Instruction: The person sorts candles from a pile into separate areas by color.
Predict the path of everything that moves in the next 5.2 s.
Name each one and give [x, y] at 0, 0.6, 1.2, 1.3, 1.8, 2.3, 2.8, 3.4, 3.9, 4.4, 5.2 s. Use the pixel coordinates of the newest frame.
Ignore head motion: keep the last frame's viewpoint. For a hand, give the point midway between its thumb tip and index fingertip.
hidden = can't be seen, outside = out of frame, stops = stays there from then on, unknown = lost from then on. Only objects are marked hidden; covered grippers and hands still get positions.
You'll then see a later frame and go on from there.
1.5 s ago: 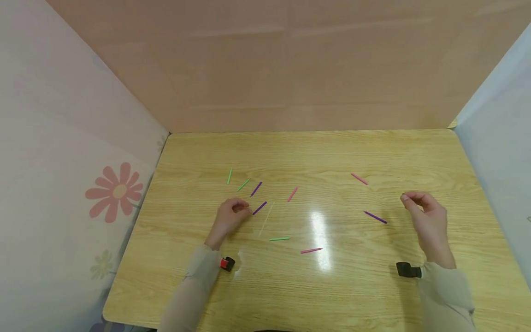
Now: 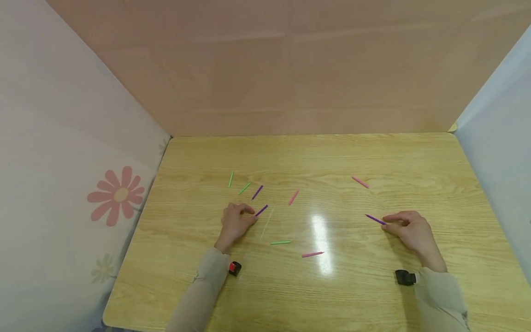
purple candle: [376, 219] [375, 220] [376, 219] [376, 219] [378, 218] [382, 211] [379, 202] [365, 181] [349, 162] [329, 157] [314, 156]
right hand: [391, 225] [392, 228] [391, 229] [392, 229] [393, 228] [397, 220] [394, 210] [379, 188] [362, 169] [341, 161] [326, 159]

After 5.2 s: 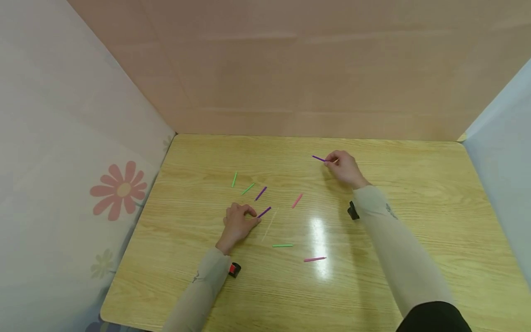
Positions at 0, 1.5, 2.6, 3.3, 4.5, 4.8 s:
right hand: [332, 163] [323, 167] [324, 165] [327, 164] [339, 188] [350, 191]

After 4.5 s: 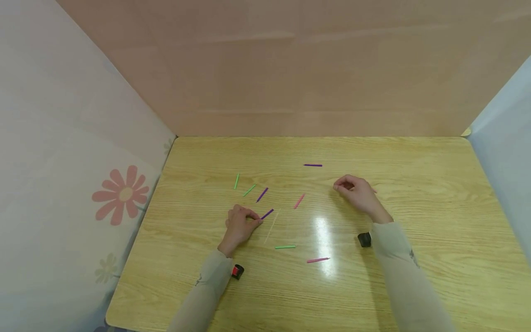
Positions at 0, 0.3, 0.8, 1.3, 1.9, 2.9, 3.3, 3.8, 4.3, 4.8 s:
purple candle: [267, 214] [267, 214] [267, 215] [267, 215] [265, 214] [264, 186] [271, 178] [278, 172] [283, 169] [286, 166]
left hand: [264, 224] [264, 224] [263, 224] [263, 224] [261, 223] [261, 195] [268, 187] [276, 180] [282, 176] [285, 174]
right hand: [342, 188] [353, 190] [382, 188] [382, 192] stops

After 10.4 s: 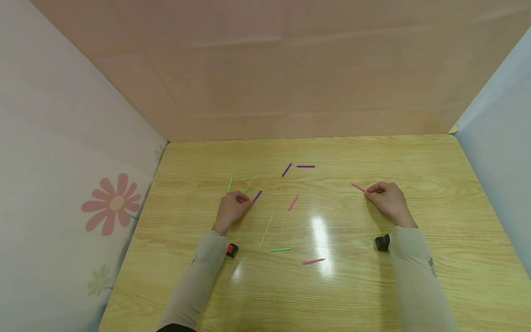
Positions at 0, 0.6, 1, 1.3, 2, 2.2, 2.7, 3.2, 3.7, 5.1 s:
purple candle: [256, 197] [256, 197] [256, 197] [257, 197] [258, 198] [258, 197] [260, 195] [265, 191] [274, 186] [299, 176]
left hand: [253, 203] [255, 206] [256, 208] [256, 208] [256, 209] [256, 210] [259, 208] [265, 204] [273, 199] [298, 188]

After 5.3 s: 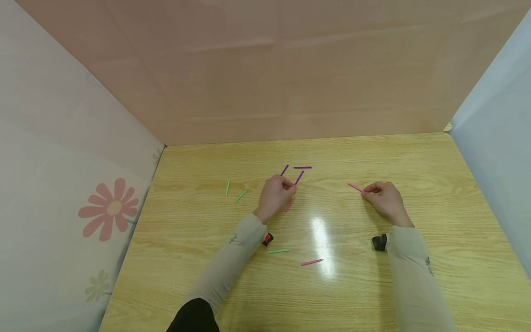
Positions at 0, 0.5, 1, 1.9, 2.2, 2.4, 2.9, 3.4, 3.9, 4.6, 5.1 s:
purple candle: [300, 178] [306, 179] [312, 179] [314, 175] stops
left hand: [299, 190] [307, 190] [313, 189] [315, 185] [317, 184] [317, 184] [317, 184] [317, 184] [317, 183] [318, 183] [310, 179]

